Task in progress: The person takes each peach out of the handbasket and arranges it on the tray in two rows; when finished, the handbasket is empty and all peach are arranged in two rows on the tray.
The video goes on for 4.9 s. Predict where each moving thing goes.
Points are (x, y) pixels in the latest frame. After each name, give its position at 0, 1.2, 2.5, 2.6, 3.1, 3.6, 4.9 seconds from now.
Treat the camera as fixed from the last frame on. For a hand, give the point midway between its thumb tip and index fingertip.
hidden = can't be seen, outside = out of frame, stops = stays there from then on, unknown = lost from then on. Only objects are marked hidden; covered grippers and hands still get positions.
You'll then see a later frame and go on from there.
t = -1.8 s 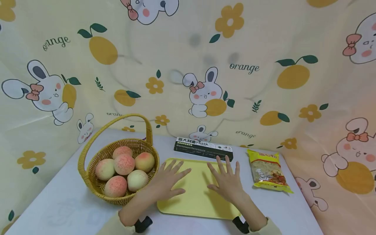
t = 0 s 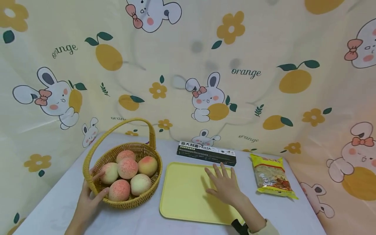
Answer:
yellow peach with red tip: (147, 166) (147, 166) (145, 167) (145, 167) (145, 166) (145, 164) (167, 156)
right hand: (209, 179) (154, 163) (150, 167) (150, 167) (149, 169) (147, 163) (169, 152)

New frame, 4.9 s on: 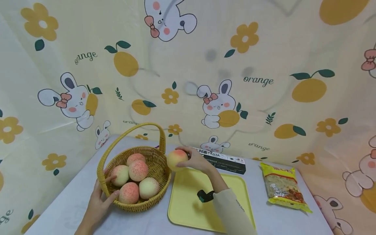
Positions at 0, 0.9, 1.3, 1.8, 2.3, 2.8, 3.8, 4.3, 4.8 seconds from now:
yellow peach with red tip: (177, 160) (187, 175) stops
right hand: (179, 157) (189, 172) (190, 172) (190, 172) (190, 168) (186, 160) (155, 159) (142, 158) (135, 161)

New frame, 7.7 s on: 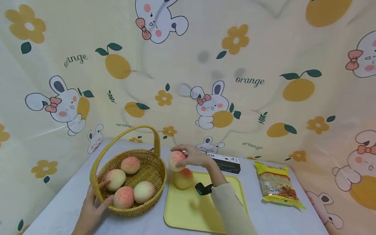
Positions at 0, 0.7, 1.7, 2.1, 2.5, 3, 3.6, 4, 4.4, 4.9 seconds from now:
pink speckled peach: (177, 161) (200, 167) (208, 178) (210, 180) stops
right hand: (177, 158) (200, 164) (207, 175) (209, 177) (209, 178) (208, 179) (208, 179) (209, 176) (209, 173) (203, 168)

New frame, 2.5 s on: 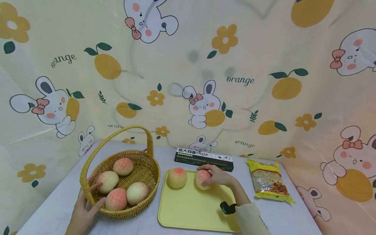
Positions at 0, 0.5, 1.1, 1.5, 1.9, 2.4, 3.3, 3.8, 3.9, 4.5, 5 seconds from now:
right hand: (202, 177) (202, 178) (201, 177) (202, 175) (203, 172) (196, 167) (165, 166) (150, 174) (147, 176) (141, 182) (139, 184)

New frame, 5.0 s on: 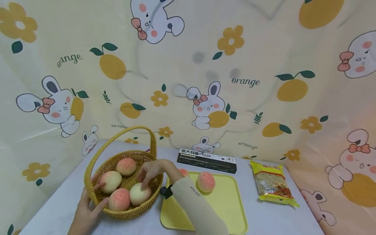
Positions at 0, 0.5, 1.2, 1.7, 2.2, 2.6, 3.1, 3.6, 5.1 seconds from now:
pale peach with pink speckles: (140, 194) (140, 193) (140, 193) (140, 188) (137, 184) (136, 184) (137, 185) (137, 176) (199, 164)
right hand: (142, 185) (144, 189) (143, 189) (142, 186) (138, 182) (136, 183) (137, 183) (137, 175) (199, 163)

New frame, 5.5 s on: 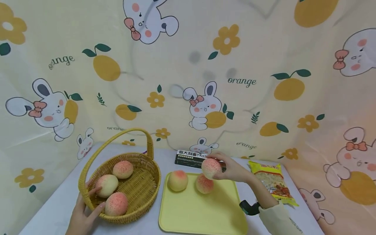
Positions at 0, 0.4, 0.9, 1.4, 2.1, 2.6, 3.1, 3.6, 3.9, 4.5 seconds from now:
pale peach with pink speckles: (211, 168) (229, 176) (229, 185) (227, 187) stops
right hand: (212, 167) (229, 175) (230, 181) (229, 183) (229, 185) (228, 184) (229, 183) (227, 179) (224, 173) (205, 171)

